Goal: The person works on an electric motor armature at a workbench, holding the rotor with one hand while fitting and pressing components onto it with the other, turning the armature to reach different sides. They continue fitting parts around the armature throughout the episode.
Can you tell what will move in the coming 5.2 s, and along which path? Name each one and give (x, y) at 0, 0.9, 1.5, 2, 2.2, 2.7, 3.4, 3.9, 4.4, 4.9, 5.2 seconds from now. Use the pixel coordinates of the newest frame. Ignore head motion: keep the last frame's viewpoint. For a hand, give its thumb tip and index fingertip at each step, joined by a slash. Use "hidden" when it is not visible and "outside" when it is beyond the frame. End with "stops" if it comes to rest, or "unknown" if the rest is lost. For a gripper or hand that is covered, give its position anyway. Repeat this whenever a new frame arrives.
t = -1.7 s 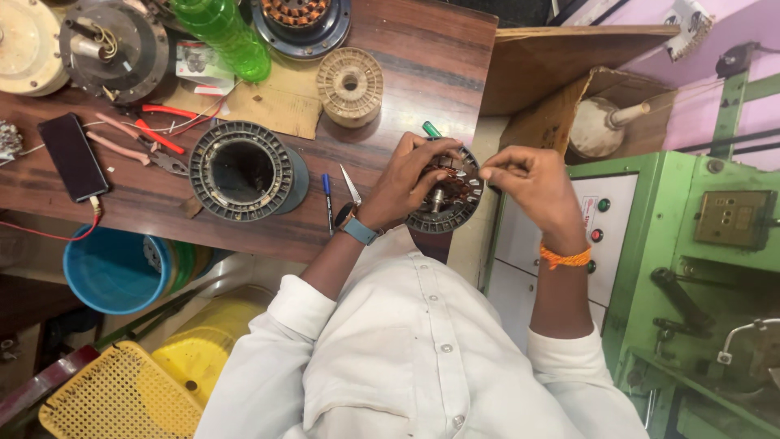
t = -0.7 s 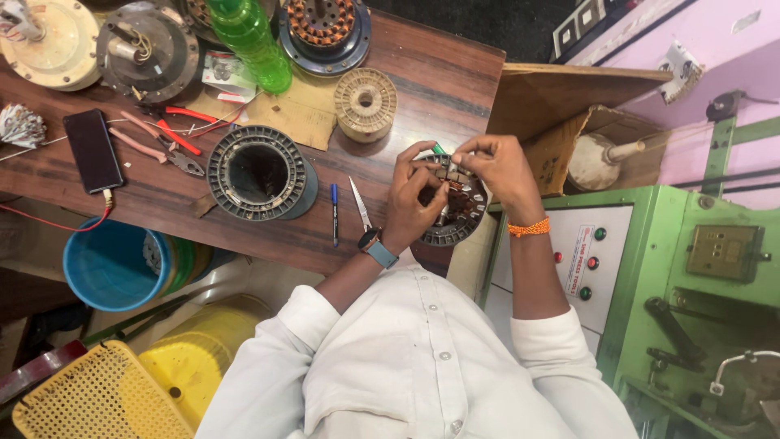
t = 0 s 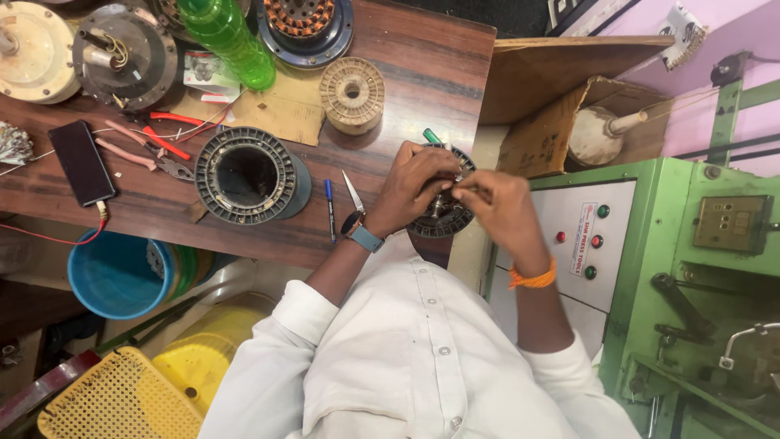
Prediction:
copper-wound motor armature: (444, 187) (450, 184) (449, 184) (452, 184) (451, 188) (450, 175) (440, 169) stops
left hand: (448, 187)/(456, 169) (455, 195)/(452, 182) (451, 191)/(445, 186) (448, 182)/(438, 182) (435, 180)/(426, 177) (451, 176)/(434, 131) (415, 209)/(403, 168) (405, 210)/(402, 196) (425, 194)/(442, 154) (449, 210)/(463, 195) (450, 189)/(432, 195)
right hand: (460, 192)/(464, 184) (457, 225)/(457, 211) (447, 233)/(442, 214) (451, 152)/(454, 150) (454, 155)/(450, 156) (471, 186)/(464, 175) (455, 189)/(459, 196) (456, 189)/(458, 195) (447, 198)/(448, 195) (456, 215)/(454, 205) (458, 212)/(458, 203)

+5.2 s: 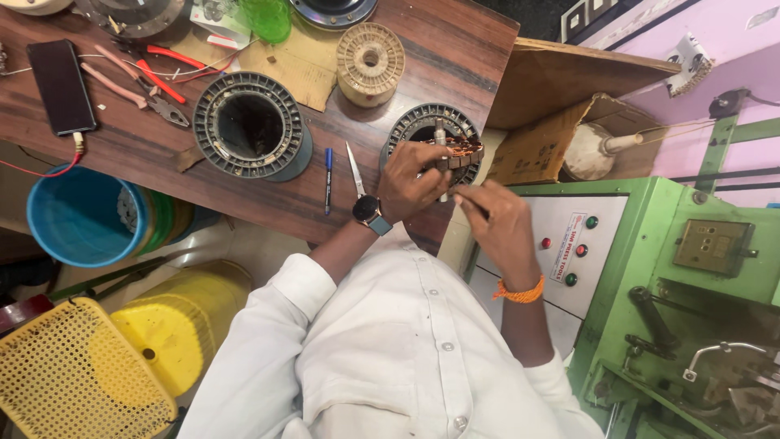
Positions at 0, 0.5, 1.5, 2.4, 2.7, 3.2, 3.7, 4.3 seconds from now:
left hand: (452, 175)/(433, 178) (459, 183)/(455, 175) (454, 172)/(451, 130) (449, 177)/(459, 149) (439, 179)/(452, 154) (442, 185)/(435, 180) (448, 179)/(438, 180) (455, 171)/(443, 172)
right hand: (458, 199)/(459, 190) (459, 190)/(463, 181) (460, 123)/(460, 122) (469, 168)/(472, 162) (448, 179)/(450, 176) (442, 207)/(449, 197) (451, 159)/(465, 154) (449, 144)/(458, 135)

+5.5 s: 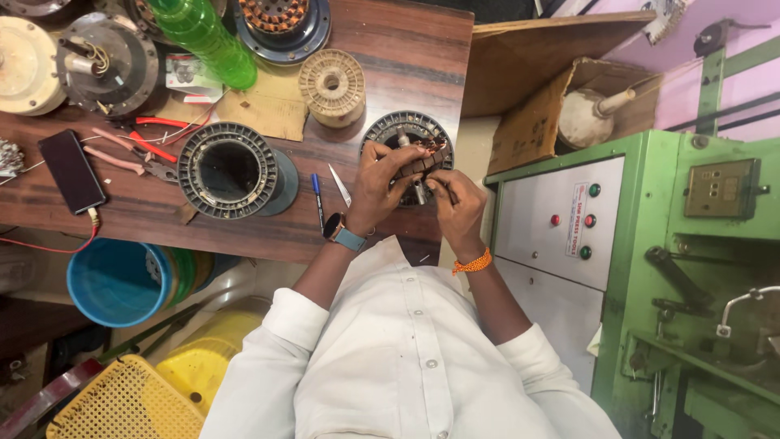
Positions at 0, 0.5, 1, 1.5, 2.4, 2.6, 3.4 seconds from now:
copper-wound motor armature: (413, 163) (424, 164) (427, 158) (426, 155) (417, 165) (415, 167) (426, 157)
left hand: (417, 177)/(424, 151) (434, 178)/(423, 181) (444, 168)/(433, 171) (443, 165)/(422, 139) (423, 174)/(424, 159) (416, 179)/(425, 167) (437, 170)/(431, 172)
right hand: (431, 178)/(434, 175) (446, 194)/(452, 190) (435, 148)/(440, 140) (460, 133)/(466, 131) (445, 177)/(444, 170) (438, 189)/(436, 180) (459, 172)/(461, 166)

